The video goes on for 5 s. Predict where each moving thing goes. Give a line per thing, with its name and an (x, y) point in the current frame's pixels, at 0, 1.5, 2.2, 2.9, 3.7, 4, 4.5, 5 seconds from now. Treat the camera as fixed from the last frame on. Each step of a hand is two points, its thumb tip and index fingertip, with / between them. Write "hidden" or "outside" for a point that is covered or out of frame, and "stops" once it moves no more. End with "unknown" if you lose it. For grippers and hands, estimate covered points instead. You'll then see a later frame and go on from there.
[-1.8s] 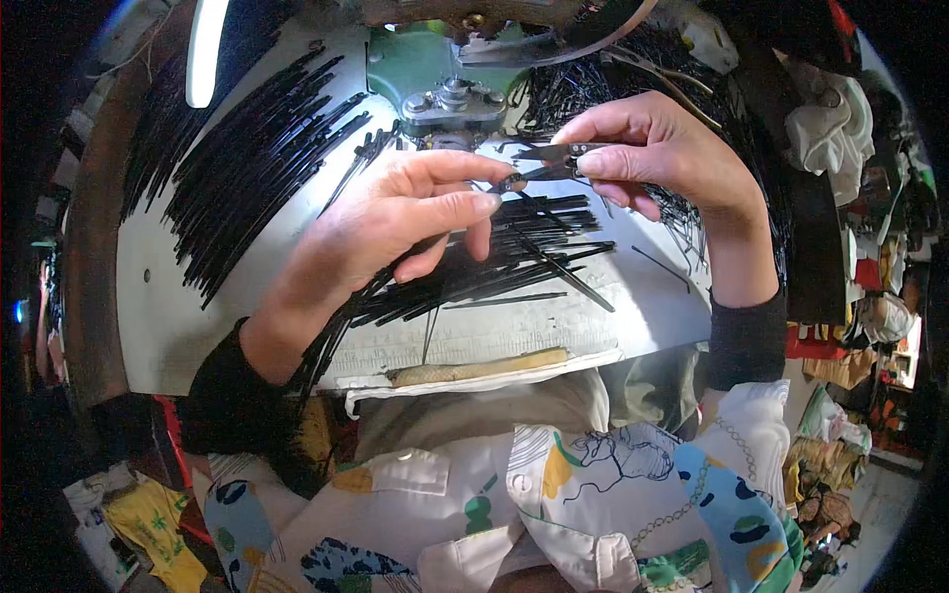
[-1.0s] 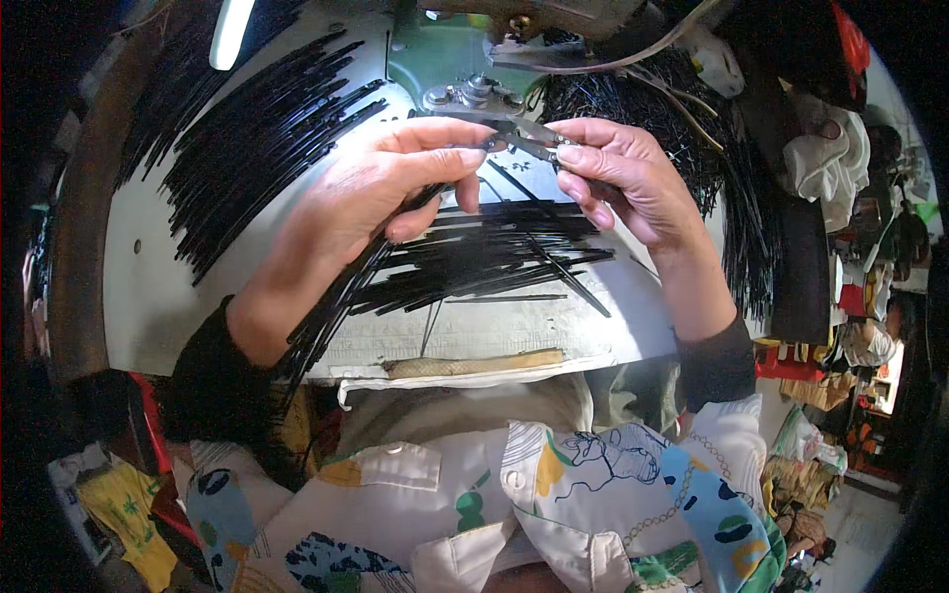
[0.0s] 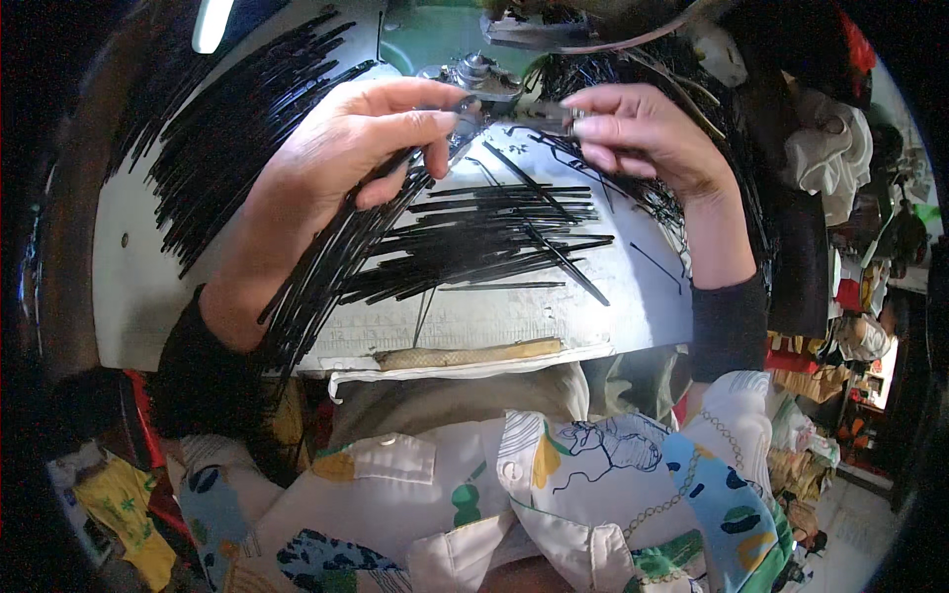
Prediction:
black folding umbrella rib: (350, 208) (347, 204) (352, 210) (362, 205) (368, 184) (370, 174) (355, 168) (354, 173)
black strut with thin wire: (560, 256) (572, 261) (523, 249) (519, 263) (520, 237) (524, 220) (524, 225) (538, 223)
left hand: (445, 123)/(456, 112) (435, 104)/(451, 83) (439, 108)/(454, 81) (442, 105)/(453, 83) (460, 83)/(469, 66) (470, 72)/(470, 54) (469, 72)/(463, 86) (460, 70)/(461, 92)
right hand: (580, 129)/(558, 126) (502, 188)/(507, 177) (487, 142)/(489, 150) (481, 134)/(478, 141) (490, 97)/(480, 116) (499, 86)/(490, 105) stops

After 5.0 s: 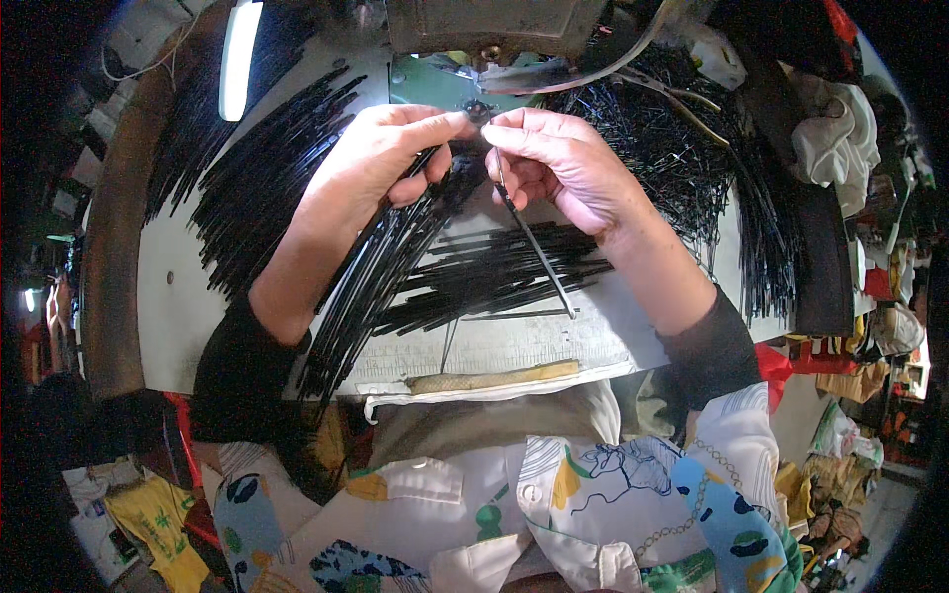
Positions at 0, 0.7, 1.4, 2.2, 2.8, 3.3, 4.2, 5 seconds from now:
black folding umbrella rib: (377, 219) (393, 227) (419, 216) (452, 105) (461, 105) (459, 99) (465, 216) (501, 205)
black strut with thin wire: (540, 255) (463, 257) (503, 130) (520, 100) (523, 99) (527, 94) hidden (527, 240)
left hand: (460, 118)/(466, 137) (472, 122)/(476, 143) (479, 167)/(467, 182) (431, 105)/(432, 128) (442, 104)/(442, 129) (437, 98)/(445, 120) (450, 212)/(451, 238) (395, 155)/(374, 147)
right hand: (499, 127)/(492, 144) (464, 216)/(448, 240) (509, 157)/(505, 164) (566, 96)/(547, 98) (568, 97)/(546, 96) (577, 94)/(552, 92) (485, 230)/(481, 203) (499, 212)/(480, 205)

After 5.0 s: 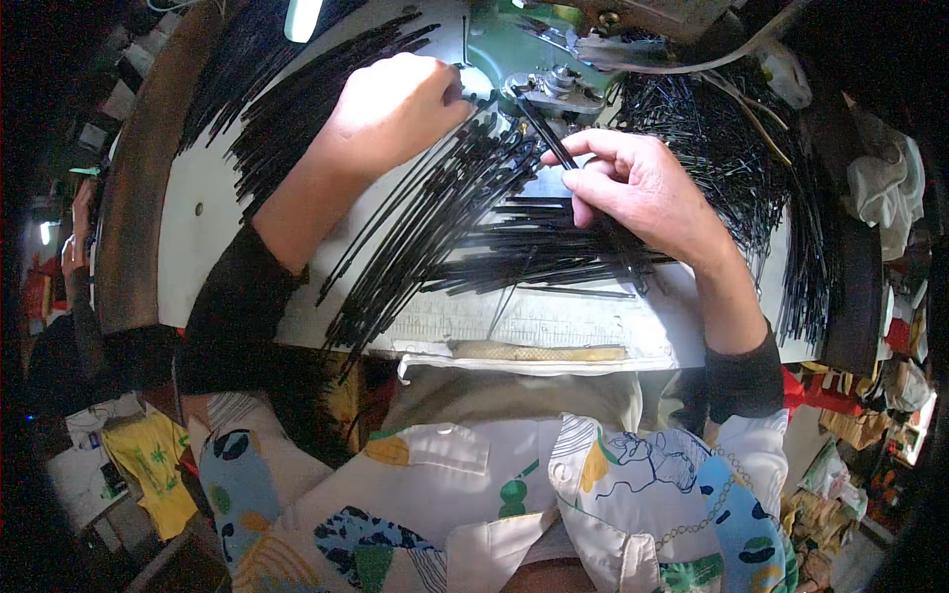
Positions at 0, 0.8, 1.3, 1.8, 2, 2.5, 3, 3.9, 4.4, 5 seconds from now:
black folding umbrella rib: (575, 175) (566, 201) (574, 200) (580, 194) (578, 198) (585, 195) (589, 187) (580, 190) (582, 198) (582, 198)
black strut with thin wire: (596, 215) (590, 264) (599, 267) (605, 266) (607, 267) (611, 268) (612, 258) (600, 261) (623, 209) (623, 208)
left hand: (466, 106)/(441, 96) (509, 88)/(511, 93) (524, 87)/(531, 78) (525, 79)/(535, 66) (519, 82)/(529, 67) (534, 85)/(544, 69) (541, 79)/(550, 63) (552, 71)/(547, 85) (556, 83)/(555, 88) (558, 82)/(556, 92)
right hand: (573, 182)/(552, 171) (558, 178)/(540, 155) (565, 171)/(544, 150) (575, 159)/(552, 138) unknown

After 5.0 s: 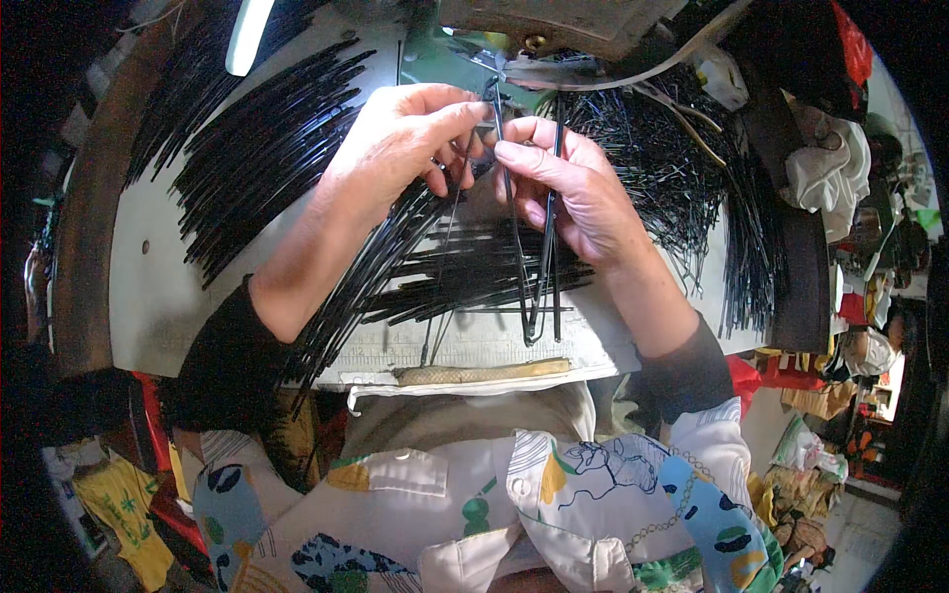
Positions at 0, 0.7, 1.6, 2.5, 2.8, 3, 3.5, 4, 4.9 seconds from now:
black folding umbrella rib: (515, 219) (508, 216) (546, 212) (745, 251) hidden hidden hidden hidden hidden
black strut with thin wire: (555, 225) (551, 221) (581, 218) (751, 274) hidden hidden hidden hidden hidden
thin hooked wire: hidden hidden hidden hidden hidden hidden hidden (563, 191) (582, 154)
left hand: (489, 106)/(488, 116) (501, 95)/(486, 130) (501, 95)/(484, 123) (496, 122)/(483, 145) (499, 156)/(488, 166) (523, 191)/(515, 183) (515, 207)/(503, 195) (534, 186)/(507, 191) (495, 199)/(486, 188)
right hand: (509, 144)/(496, 146) (503, 131)/(496, 142) (516, 122)/(509, 143) (750, 208)/(741, 198) (750, 209)/(764, 195) (657, 205)/(663, 200) (604, 208)/(610, 209) (585, 214)/(589, 211) (579, 163)/(580, 163)

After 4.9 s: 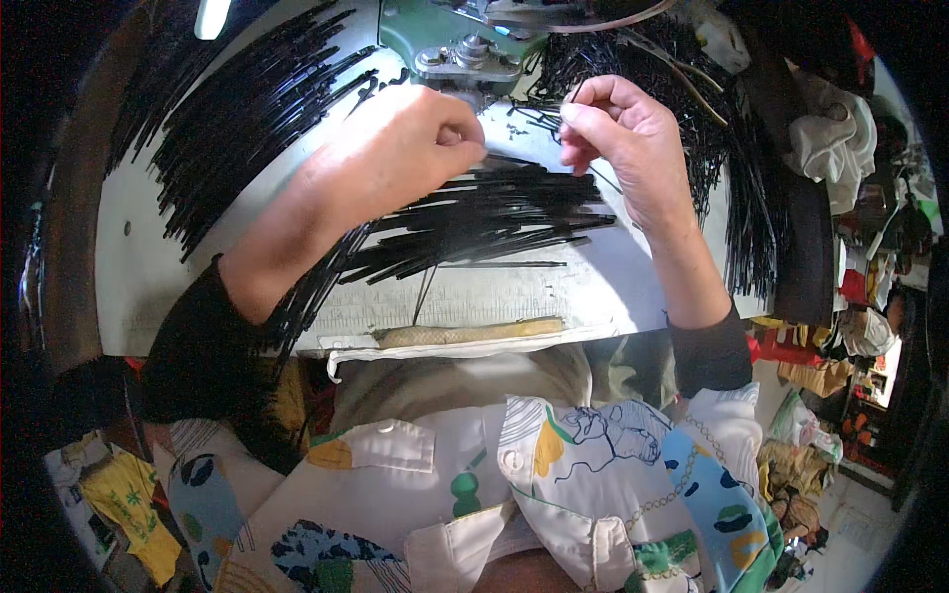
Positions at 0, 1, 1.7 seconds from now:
black umbrella rib: (356, 237) (403, 147) (386, 143)
thin hooked wire: (572, 101) (522, 96) (466, 117)
left hand: (479, 149)/(469, 139) (445, 97)/(452, 111) (432, 92)/(437, 108)
right hand: (569, 109)/(571, 110) (501, 101)/(505, 95) (493, 142)/(474, 133)

